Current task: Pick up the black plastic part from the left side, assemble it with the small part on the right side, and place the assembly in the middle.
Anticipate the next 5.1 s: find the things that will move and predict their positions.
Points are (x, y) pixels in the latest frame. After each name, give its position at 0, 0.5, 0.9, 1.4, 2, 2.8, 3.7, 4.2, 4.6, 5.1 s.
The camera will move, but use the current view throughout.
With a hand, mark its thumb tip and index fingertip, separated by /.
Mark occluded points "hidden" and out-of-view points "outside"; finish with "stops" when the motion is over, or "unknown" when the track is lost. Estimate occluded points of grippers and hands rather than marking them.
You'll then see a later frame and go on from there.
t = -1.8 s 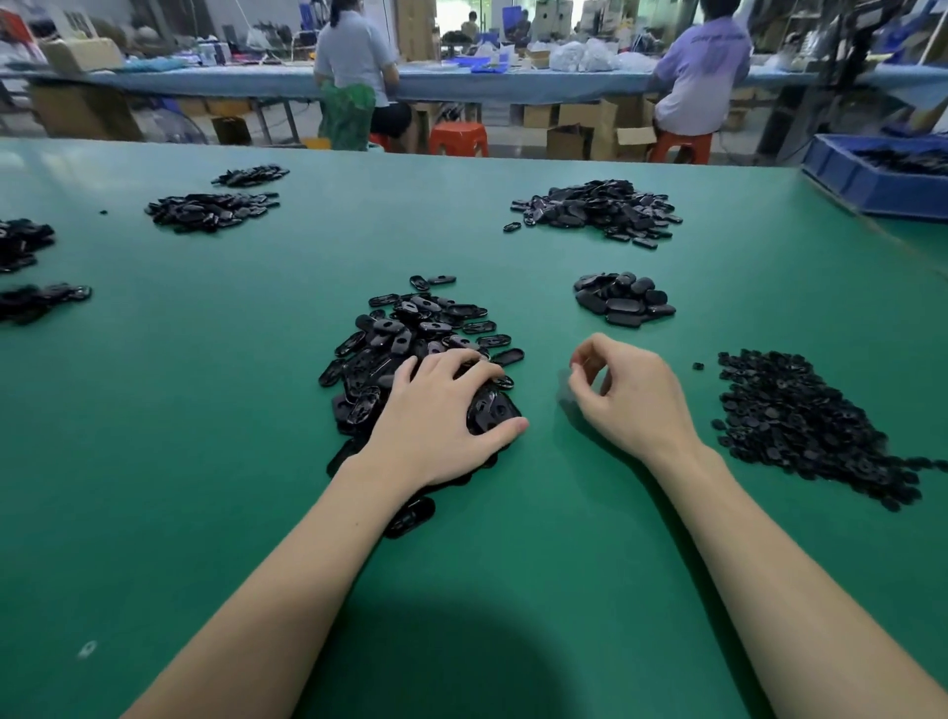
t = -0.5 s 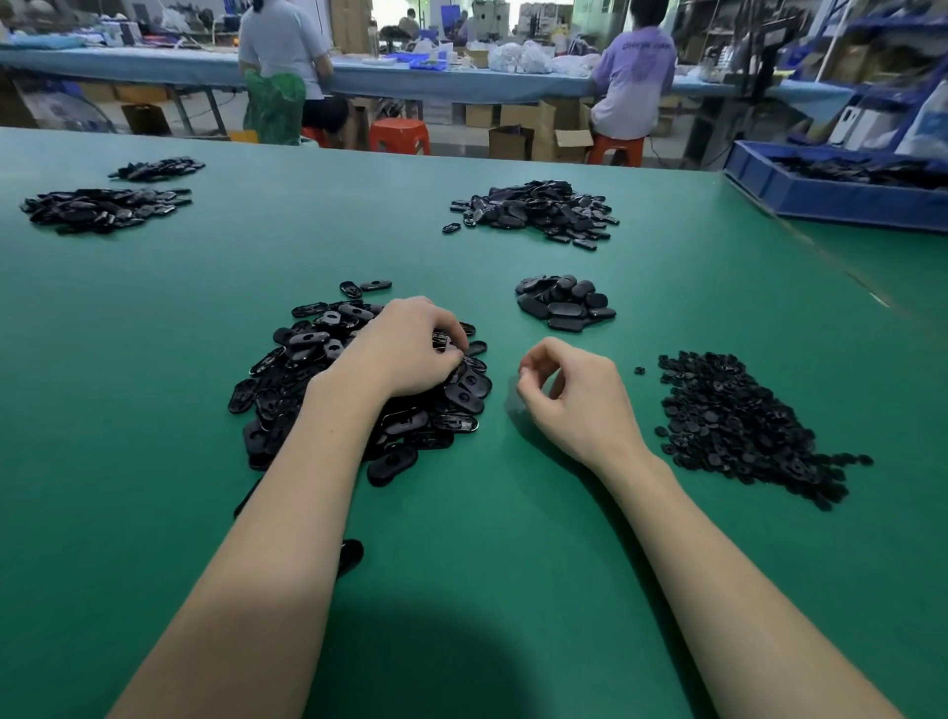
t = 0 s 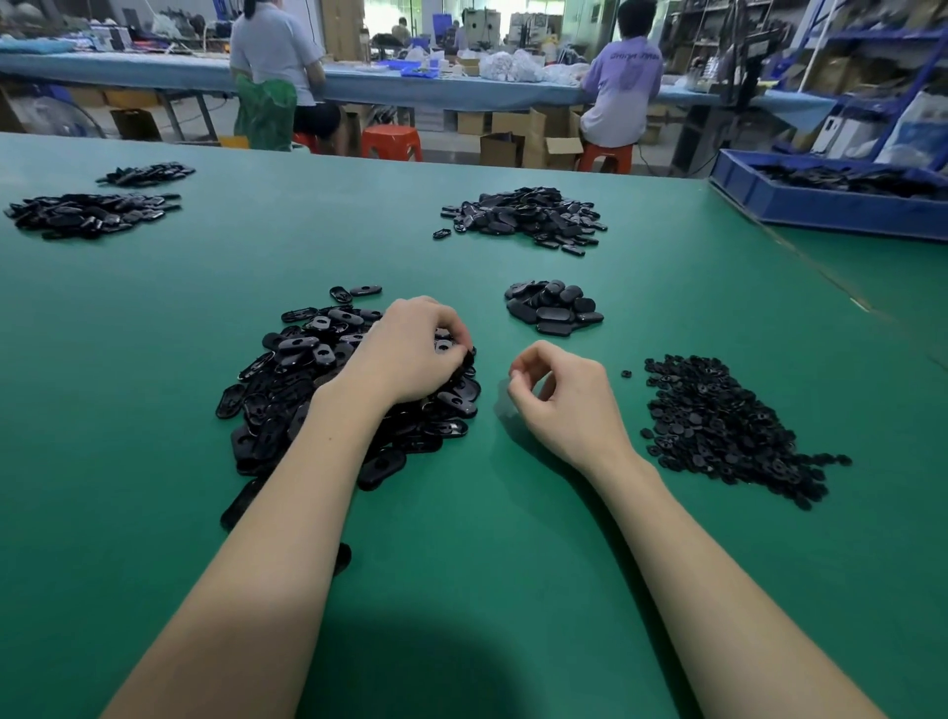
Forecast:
black oval plastic shell: (446, 344) (570, 366) (571, 365) (581, 349) (569, 352) (575, 353) (561, 353) (558, 355) (569, 343) (550, 306)
small black round insert: hidden hidden (624, 379) (598, 331) (590, 346) (582, 357) (570, 354) (565, 355) hidden hidden
left hand: (461, 343)/(473, 349) (554, 358)/(561, 346) (562, 370)/(564, 354) (562, 351)/(566, 342) (556, 363)/(554, 341) (571, 365)/(575, 341) (563, 363)/(554, 351) (562, 367)/(554, 353) (561, 358)/(559, 340) (544, 309)/(542, 292)
right hand: (514, 376)/(516, 380) (619, 359)/(615, 356) (639, 366)/(629, 367) (609, 324)/(598, 335) (595, 354)/(594, 349) (582, 354)/(590, 352) (569, 358)/(581, 359) (568, 361)/(582, 359) (589, 341)/(594, 336) (605, 344)/(604, 344)

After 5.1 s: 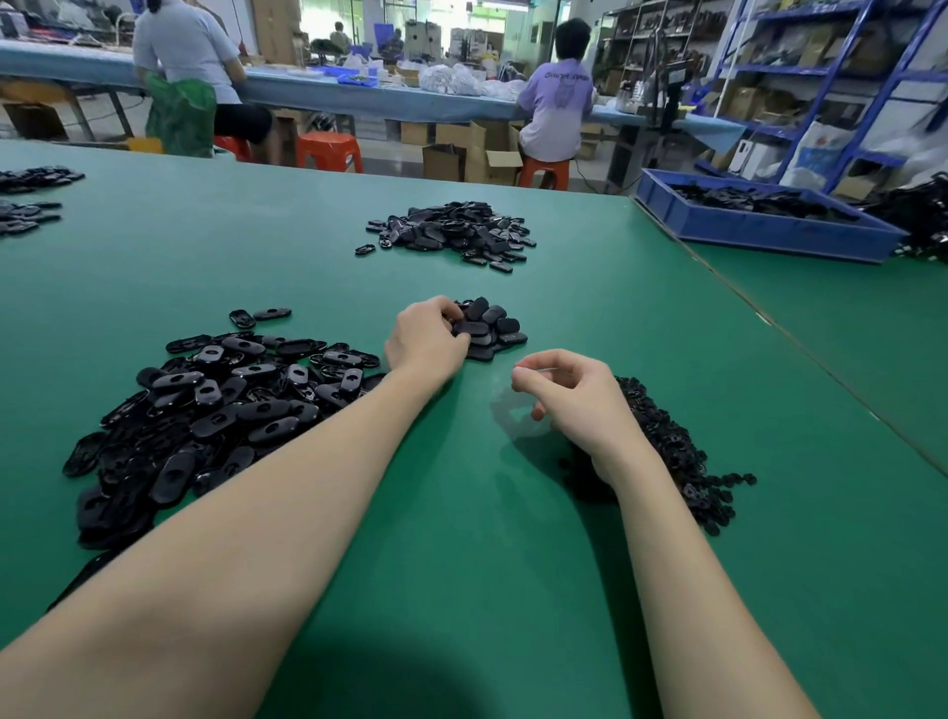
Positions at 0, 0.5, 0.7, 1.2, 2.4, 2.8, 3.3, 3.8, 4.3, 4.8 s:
black oval plastic shell: (470, 328) (434, 334) (434, 334) (434, 334) hidden hidden hidden hidden hidden hidden
black oval plastic shell: hidden hidden hidden (330, 400) (490, 360) (473, 362) (474, 367) (473, 361) (482, 357) (482, 351)
small black round insert: hidden hidden hidden hidden hidden (568, 416) (508, 380) (489, 372) (488, 364) (485, 354)
left hand: (464, 332)/(462, 314) (461, 383)/(464, 372) (362, 345)/(391, 353) (353, 424)/(377, 399) (482, 379)/(473, 361) (468, 379)/(455, 370) (468, 384)/(470, 367) (476, 375)/(468, 353) (481, 381)/(478, 349) (468, 337)/(471, 342)
right hand: (518, 371)/(518, 371) (509, 379)/(506, 384) (498, 386)/(496, 393) (488, 397)/(486, 402) (575, 406)/(573, 409) (571, 408)/(572, 416) (513, 367)/(510, 373) (491, 373)/(494, 368) (483, 364)/(497, 357) (484, 344)/(492, 355)

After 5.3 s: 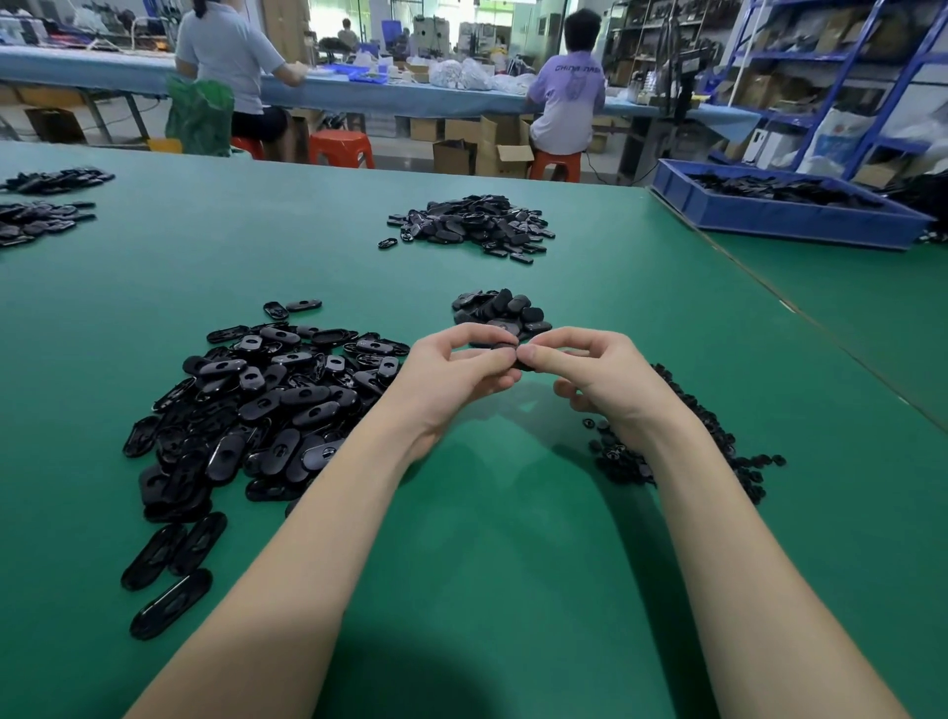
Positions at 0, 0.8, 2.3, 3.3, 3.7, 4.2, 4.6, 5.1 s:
black oval plastic shell: hidden hidden hidden (387, 361) (399, 364) (462, 342) (521, 377) (519, 371)
left hand: (514, 357)/(515, 346) (511, 384)/(507, 367) (464, 319)/(450, 311) (426, 363)/(402, 344) (412, 362)/(411, 351) (462, 344)/(458, 342) (515, 381)/(520, 356) (515, 388)/(516, 356)
right hand: (516, 349)/(525, 354) (522, 374)/(528, 377) (517, 350)/(509, 377) (499, 364)/(500, 398) (499, 366)/(500, 400) (510, 362)/(508, 388) (602, 371)/(596, 377) (592, 420)/(593, 414)

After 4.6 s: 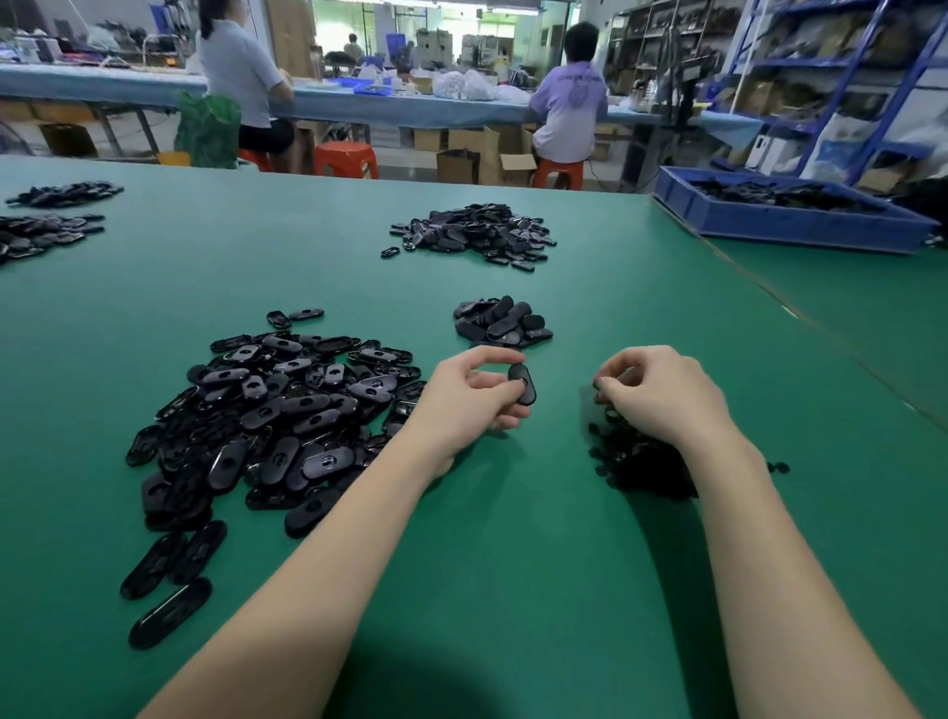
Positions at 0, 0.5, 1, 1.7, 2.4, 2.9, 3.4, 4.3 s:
black oval plastic shell: (521, 384) (519, 378) (522, 371) (519, 368) (519, 373) (526, 354) (518, 360) (515, 370)
small black round insert: hidden (589, 431) (536, 365) (529, 370) (526, 371) (531, 354) hidden hidden
left hand: (515, 388)/(521, 363) (516, 396)/(516, 363) (534, 385)/(514, 357) (534, 382)/(511, 358) (532, 385)/(512, 361) (526, 368)/(521, 351) (520, 375)/(518, 355) (508, 383)/(508, 364)
right hand: (603, 378)/(597, 384) (593, 427)/(594, 421) (539, 361)/(537, 363) (534, 368)/(534, 367) (530, 367)/(532, 369) (527, 364)/(543, 361) (529, 370)/(541, 370) (528, 364)/(536, 367)

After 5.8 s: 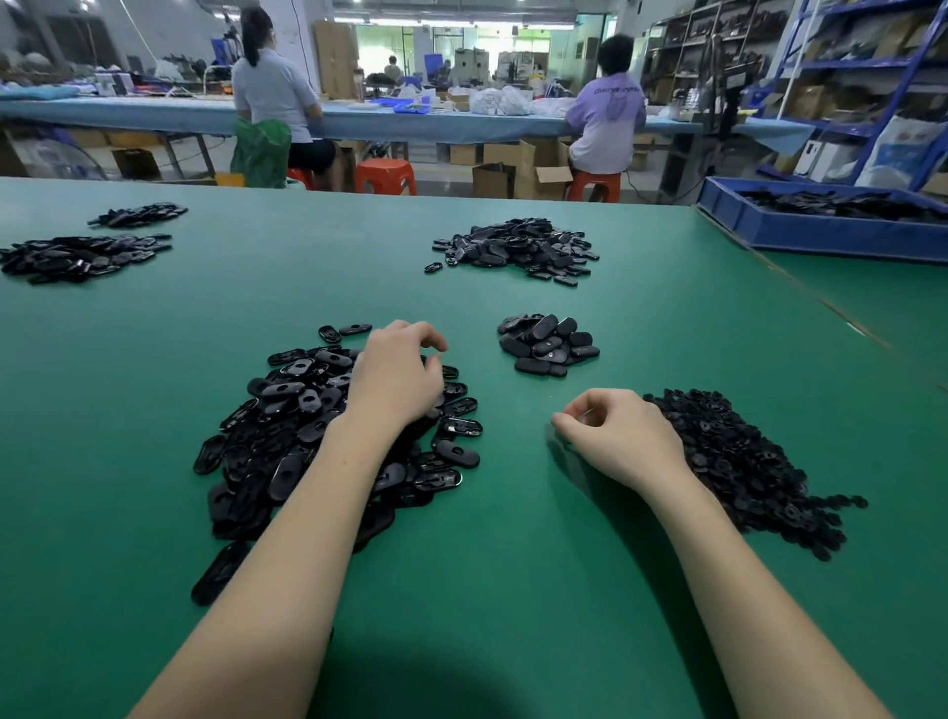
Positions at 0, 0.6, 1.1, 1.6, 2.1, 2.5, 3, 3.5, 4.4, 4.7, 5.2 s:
black oval plastic shell: hidden hidden (411, 362) (555, 377) (584, 416) (584, 413) (583, 409) (587, 404) (581, 396) stops
small black round insert: hidden hidden hidden hidden hidden (648, 418) (609, 401) (605, 401) (593, 393) stops
left hand: (428, 353)/(443, 344) (412, 366)/(417, 354) (419, 355)/(412, 348) (554, 373)/(545, 364) (584, 418)/(574, 408) (582, 417)/(575, 404) (582, 417)/(580, 399) (587, 410)/(583, 395) stops
right hand: (558, 412)/(567, 424) (559, 414)/(567, 425) (562, 415)/(565, 424) (600, 389)/(587, 389) (665, 416)/(649, 413) (661, 415)/(646, 409) (615, 400)/(603, 398) (612, 404)/(597, 395) (593, 397)/(595, 395) (589, 400)/(592, 394) (585, 396)/(594, 385)

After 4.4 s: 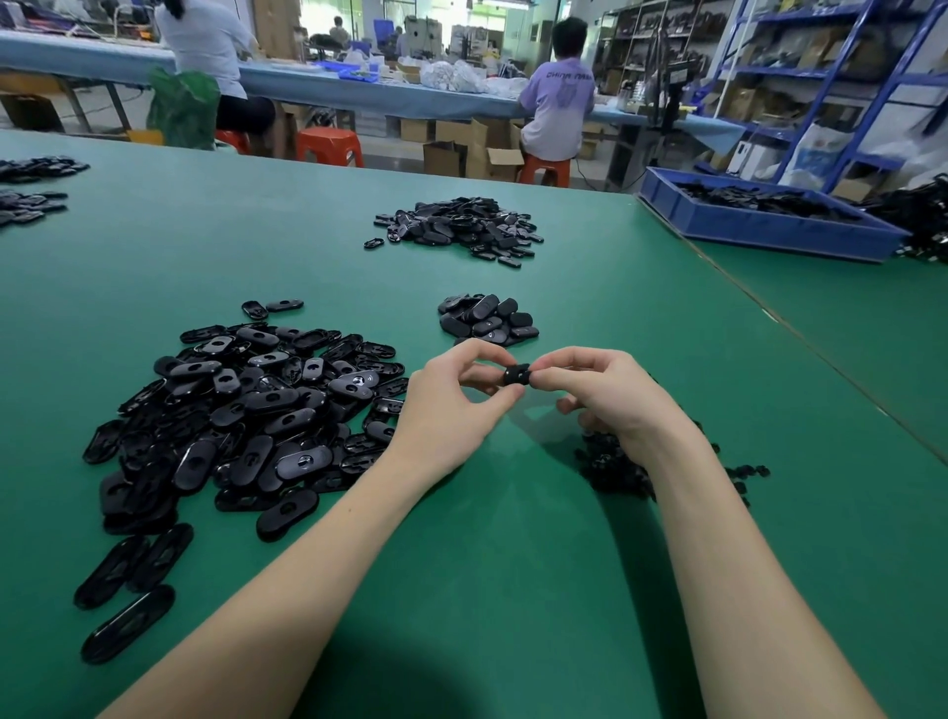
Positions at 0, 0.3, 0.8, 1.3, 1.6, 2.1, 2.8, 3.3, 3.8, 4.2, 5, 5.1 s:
black oval plastic shell: (515, 375) (513, 376) (515, 373) (507, 377) (507, 378) (507, 377) (500, 379) (491, 328) (484, 307) hidden hidden hidden
left hand: (519, 387)/(516, 369) (519, 390)/(516, 371) (518, 385)/(515, 368) (508, 387)/(506, 376) (508, 384)/(511, 372) (506, 392)/(510, 374) (502, 388)/(505, 374) (490, 332)/(491, 318) (497, 310)/(485, 291) (477, 350)/(471, 338) (359, 360)/(386, 336) (357, 357)/(384, 335)
right hand: (528, 376)/(529, 374) (523, 380)/(526, 373) (520, 376)/(529, 364) (513, 385)/(518, 376) (517, 385)/(518, 376) (515, 384)/(520, 376) (510, 388)/(519, 383) (507, 378)/(512, 383) (507, 384)/(509, 394) (498, 394)/(505, 402) (464, 401)/(476, 411) (463, 402)/(475, 413)

